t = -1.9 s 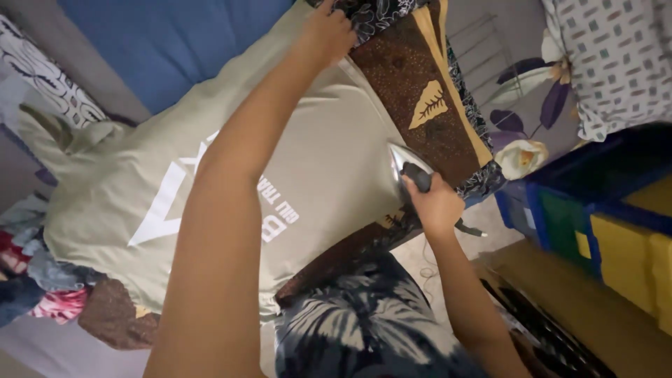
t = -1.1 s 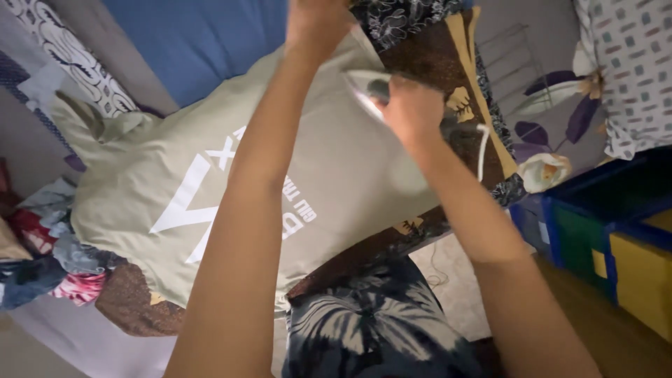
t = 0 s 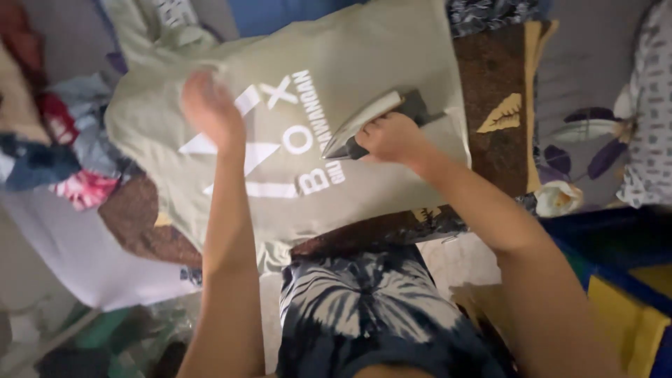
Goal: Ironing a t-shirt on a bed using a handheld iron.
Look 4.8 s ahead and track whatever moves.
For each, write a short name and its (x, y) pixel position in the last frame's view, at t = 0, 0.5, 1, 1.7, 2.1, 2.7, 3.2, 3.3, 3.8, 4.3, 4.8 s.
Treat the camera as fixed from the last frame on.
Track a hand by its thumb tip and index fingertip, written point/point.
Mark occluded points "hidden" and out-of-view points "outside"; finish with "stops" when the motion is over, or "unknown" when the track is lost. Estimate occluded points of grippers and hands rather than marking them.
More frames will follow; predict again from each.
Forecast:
grey and silver clothes iron: (374, 126) (346, 140) (414, 202) (442, 192) (472, 183) (487, 176) (372, 215) (362, 220) (332, 233) (433, 212) (383, 229)
khaki t-shirt with white print: (292, 131) (298, 142) (310, 147) (314, 190) (311, 206) (311, 206) (309, 207) (308, 207) (300, 217) (306, 213) (308, 213)
left hand: (222, 92)/(208, 73) (217, 245)/(196, 257) (216, 247)/(214, 254) (296, 267)/(299, 271) (334, 258)/(334, 248) (392, 251)/(386, 241) (288, 271)/(294, 278) (287, 273)/(292, 274) (281, 271)/(288, 275) (281, 270)/(285, 274) (280, 271)/(282, 271)
right hand: (367, 154)/(364, 131) (336, 156)/(347, 141) (397, 208)/(421, 202) (431, 201)/(452, 188) (465, 185)/(492, 178) (485, 173)/(514, 175) (362, 225)/(373, 214) (352, 231)/(363, 221) (330, 252)/(330, 239) (422, 224)/(441, 214) (372, 243)/(385, 234)

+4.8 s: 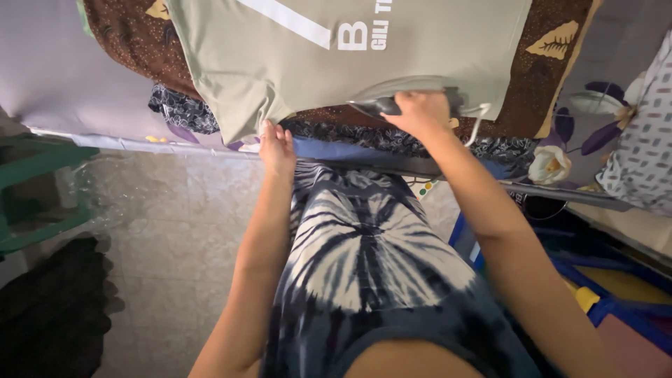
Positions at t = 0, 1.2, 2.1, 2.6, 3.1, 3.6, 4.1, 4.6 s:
grey and silver clothes iron: (404, 101) (459, 102) (352, 44) outside (287, 23) outside (234, 31) (238, 16)
khaki t-shirt with white print: (352, 26) (347, 27) outside outside outside outside outside outside
left hand: (265, 119)/(267, 121) (278, 126)/(286, 139) (186, 42)/(189, 66) (183, 37)/(186, 61) outside/(166, 5) (202, 39)/(197, 57) (221, 92)/(225, 102) (243, 117)/(241, 128)
right hand: (385, 113)/(405, 106) (443, 109)/(474, 108) (330, 43)/(360, 37) outside (261, 38)/(287, 25) outside (219, 52)/(231, 35) (218, 29)/(236, 14)

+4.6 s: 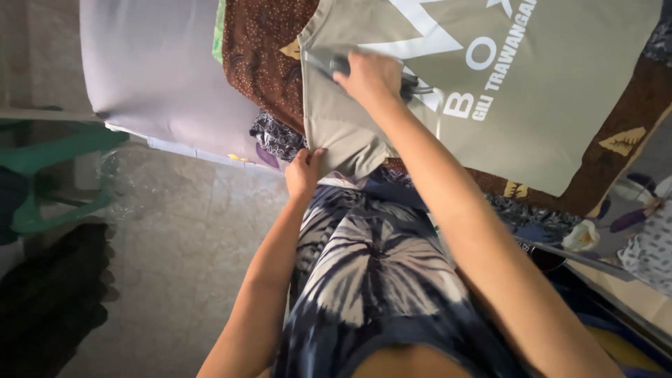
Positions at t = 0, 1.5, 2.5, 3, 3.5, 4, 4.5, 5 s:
grey and silver clothes iron: (359, 71) (393, 30) (535, 138) (593, 185) (528, 192) (445, 170) (422, 171) (541, 199)
khaki t-shirt with white print: (475, 61) (453, 64) (453, 64) (453, 64) (453, 64) (406, 93) (410, 97) (415, 80)
left hand: (322, 152)/(314, 160) (334, 68)/(311, 32) (352, 73)/(322, 28) (351, 71)/(319, 25) (349, 121)/(331, 93) (326, 156)/(332, 174) (317, 157)/(322, 173) (320, 159)/(324, 174)
right hand: (337, 78)/(357, 69) (378, 29)/(396, 29) (501, 140)/(503, 155) (567, 176)/(585, 194) (486, 198)/(508, 191) (417, 176)/(437, 170) (400, 181)/(408, 170) (514, 193)/(539, 203)

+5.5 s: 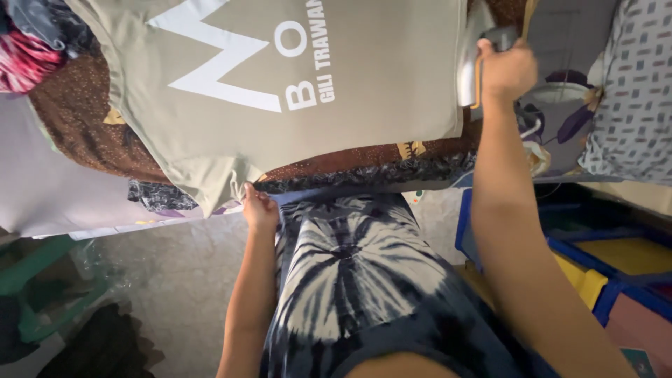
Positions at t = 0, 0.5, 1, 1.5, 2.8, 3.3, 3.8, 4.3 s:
khaki t-shirt with white print: (289, 47) (295, 42) (295, 38) (272, 19) outside (286, 69) (279, 66) (292, 51)
left hand: (244, 184)/(252, 193) (207, 178)/(196, 188) (233, 196)/(235, 211) (52, 55)/(72, 73) outside (135, 174)/(130, 168) (181, 67)/(178, 40) outside
right hand: (485, 40)/(506, 51) (423, 110)/(435, 98) (438, 108)/(447, 119) (461, 11)/(458, 9) outside (445, 117)/(459, 121) (443, 15)/(449, 5) outside

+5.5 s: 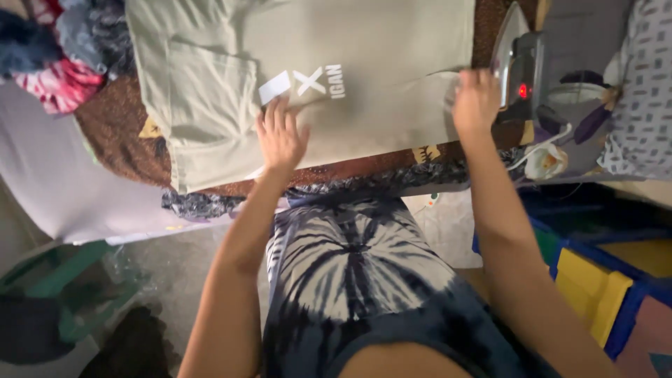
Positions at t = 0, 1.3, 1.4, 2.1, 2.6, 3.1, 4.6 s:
grey and silver clothes iron: (519, 69) (519, 69) (519, 69) (519, 69) (519, 69) (519, 69) (403, 111)
khaki t-shirt with white print: (307, 79) (318, 97) (319, 97) (321, 84) (318, 72) (314, 76) (314, 76)
left hand: (308, 125)/(296, 109) (199, 199)/(193, 204) (199, 196)/(192, 203) (354, 163)/(344, 127) (413, 87)/(408, 86) (408, 96)/(420, 82) (332, 143)/(312, 106)
right hand: (460, 92)/(465, 80) (472, 138)/(477, 145) (471, 138)/(477, 146) (422, 126)/(453, 95) (475, 73)/(474, 75) (462, 67)/(477, 67) (395, 112)/(414, 123)

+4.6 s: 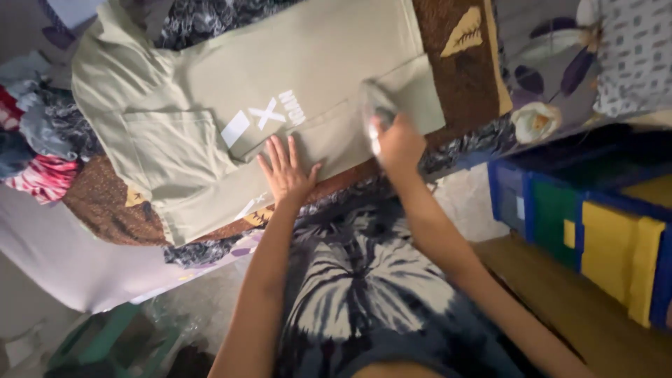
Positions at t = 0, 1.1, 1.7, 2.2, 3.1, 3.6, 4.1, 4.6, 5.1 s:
grey and silver clothes iron: (380, 118) (423, 93) (417, 133) (404, 124) (312, 120) (272, 170) (254, 177) (266, 191) (294, 165)
khaki t-shirt with white print: (268, 110) (268, 110) (268, 110) (268, 110) (283, 112) (281, 123) (277, 132) (284, 131) (284, 131)
left hand: (320, 166)/(290, 135) (313, 169)/(284, 142) (313, 176)/(281, 149) (290, 188)/(249, 185) (207, 217)/(219, 222) (214, 218)/(216, 219) (222, 216)/(224, 219) (209, 247)/(220, 245) (240, 203)/(208, 194)
right hand: (372, 121)/(395, 127) (418, 84)/(440, 94) (398, 154)/(415, 145) (386, 147)/(400, 136) (287, 143)/(299, 132) (248, 203)/(255, 188) (223, 205)/(233, 191) (233, 224)/(244, 208) (263, 198)/(278, 181)

